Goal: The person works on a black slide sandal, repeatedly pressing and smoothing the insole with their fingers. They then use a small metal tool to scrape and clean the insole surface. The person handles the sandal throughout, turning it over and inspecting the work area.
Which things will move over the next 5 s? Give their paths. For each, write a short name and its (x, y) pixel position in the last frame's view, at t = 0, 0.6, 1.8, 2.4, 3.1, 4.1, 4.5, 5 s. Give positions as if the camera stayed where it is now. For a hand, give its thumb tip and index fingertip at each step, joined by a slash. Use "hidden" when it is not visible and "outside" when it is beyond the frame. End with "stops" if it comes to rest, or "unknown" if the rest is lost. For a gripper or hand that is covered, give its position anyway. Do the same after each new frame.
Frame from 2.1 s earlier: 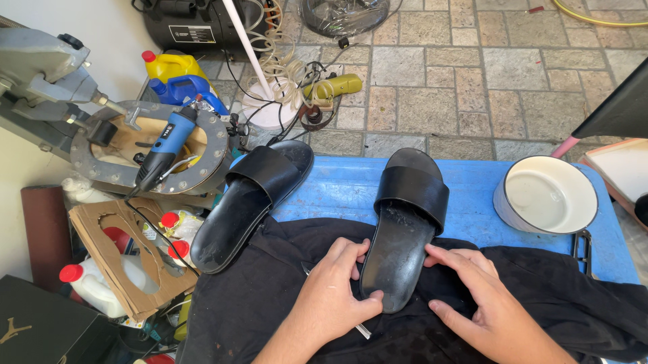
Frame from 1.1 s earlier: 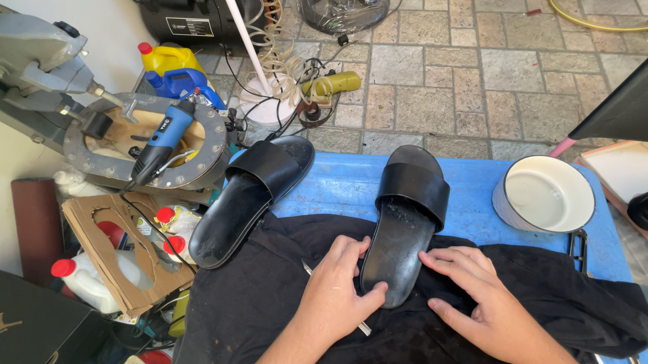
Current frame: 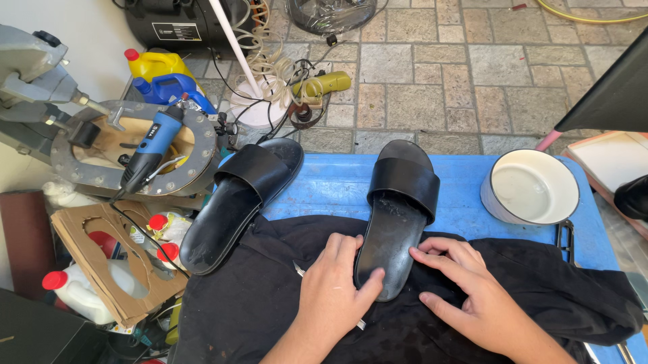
left hand: (382, 272)/(361, 240) (389, 266)/(363, 240) (380, 285)/(358, 252) (379, 281)/(358, 252) (375, 288)/(363, 248) (356, 281)/(365, 242) stops
right hand: (425, 302)/(413, 256) (426, 303)/(413, 258) (426, 304)/(414, 259) (428, 304)/(415, 258) (428, 305)/(416, 260) (386, 325)/(376, 284) (380, 323)/(373, 279) (382, 331)/(373, 284)

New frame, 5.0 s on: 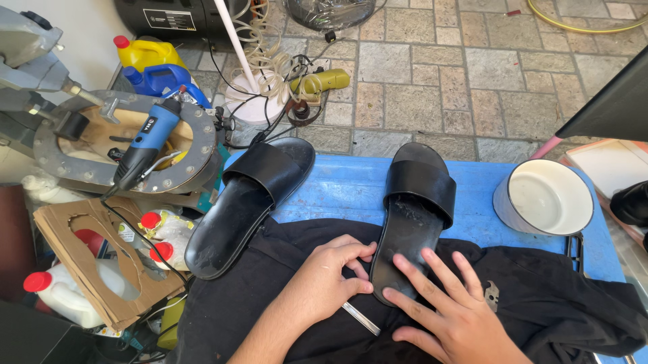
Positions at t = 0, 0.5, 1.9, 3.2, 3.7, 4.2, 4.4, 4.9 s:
left hand: (367, 287)/(376, 248) (365, 287)/(374, 248) (365, 280)/(378, 248) (365, 280)/(376, 247) (366, 281)/(376, 250) (364, 282)/(377, 250) (376, 296)/(375, 249) (390, 277)/(378, 251)
right hand: (394, 338)/(385, 290) (395, 340)/(385, 295) (388, 332)/(378, 289) (386, 332)/(374, 284) (388, 331)/(379, 286) (394, 336)/(381, 293) (432, 293)/(428, 260) (427, 293)/(427, 265)

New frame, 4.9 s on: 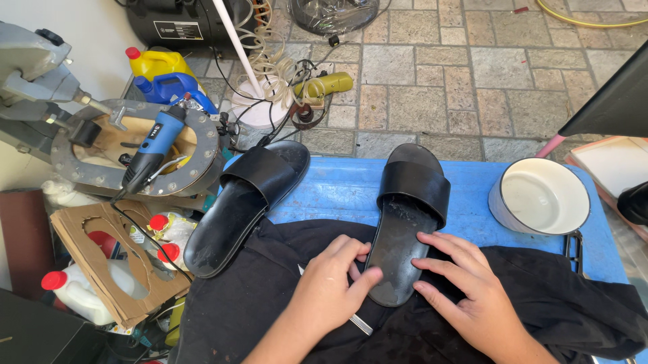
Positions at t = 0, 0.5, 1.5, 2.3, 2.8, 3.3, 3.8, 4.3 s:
left hand: (380, 274)/(369, 249) (378, 267)/(369, 246) (361, 295)/(375, 228) (360, 297)/(377, 235) stops
right hand: (418, 290)/(417, 262) (420, 289)/(416, 263) (398, 315)/(394, 296) (373, 305)/(369, 287) (378, 306)/(372, 290) (375, 300)/(369, 286) (373, 290)/(369, 277) (376, 302)/(369, 289)

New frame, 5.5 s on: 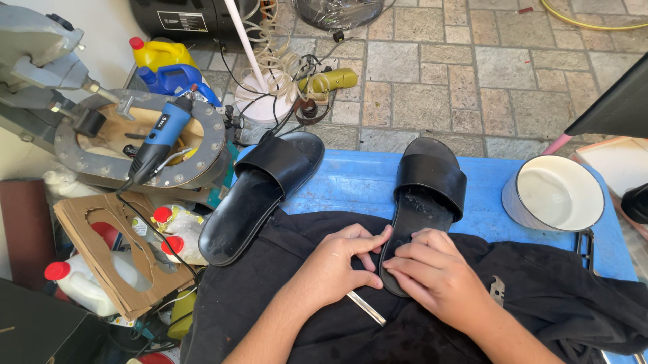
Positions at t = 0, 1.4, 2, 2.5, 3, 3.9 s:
left hand: (380, 290)/(396, 230) (392, 277)/(391, 229) (396, 268)/(389, 230) (396, 266)/(390, 229) (401, 261)/(386, 233) (386, 244)/(387, 234)
right hand: (396, 279)/(391, 263) (424, 261)/(425, 256) (420, 271)/(421, 263) (420, 268)/(423, 261) (421, 267)/(425, 262) (406, 288)/(404, 271)

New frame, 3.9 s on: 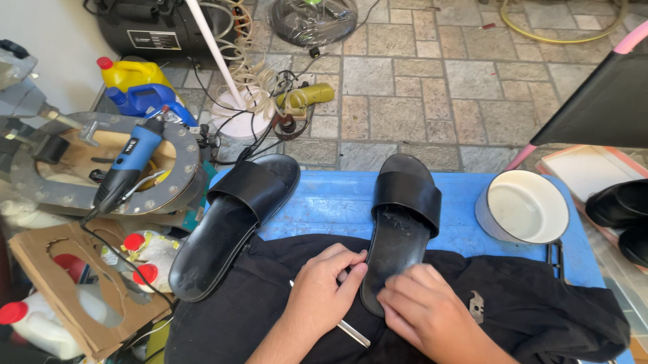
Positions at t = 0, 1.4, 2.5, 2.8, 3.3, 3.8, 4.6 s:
black slide sandal: (400, 234) (401, 236) (398, 238) (387, 235) (396, 236) (357, 265) (347, 270)
left hand: (364, 267)/(365, 256) (387, 284)/(368, 242) (393, 287)/(380, 269) (409, 328)/(414, 284) (397, 208)/(374, 162) (363, 272)/(306, 246) (409, 305)/(391, 232)
right hand: (385, 312)/(382, 295) (421, 260)/(429, 242) (425, 260)/(440, 219) (430, 255)/(431, 229) (435, 246)/(431, 230) (455, 237)/(444, 232) (438, 272)/(439, 258)

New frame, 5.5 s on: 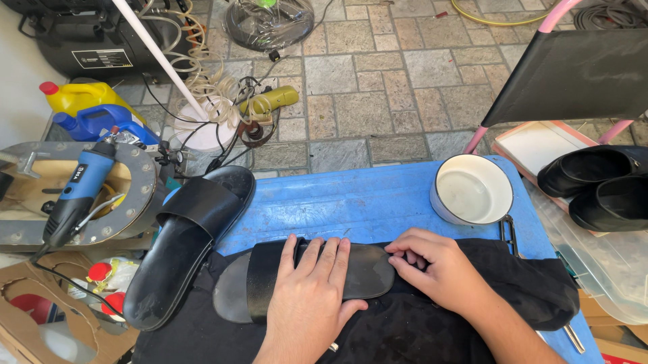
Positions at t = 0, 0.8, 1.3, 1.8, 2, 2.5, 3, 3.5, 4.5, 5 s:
right hand: (394, 264)/(393, 252) (387, 252)/(386, 249) (385, 253)/(387, 248) (386, 249)/(389, 245) (386, 257)/(387, 249) (382, 261)/(386, 250) (379, 255)/(387, 247) (389, 283)/(386, 269) (383, 289)/(380, 278) (383, 288)/(379, 277)

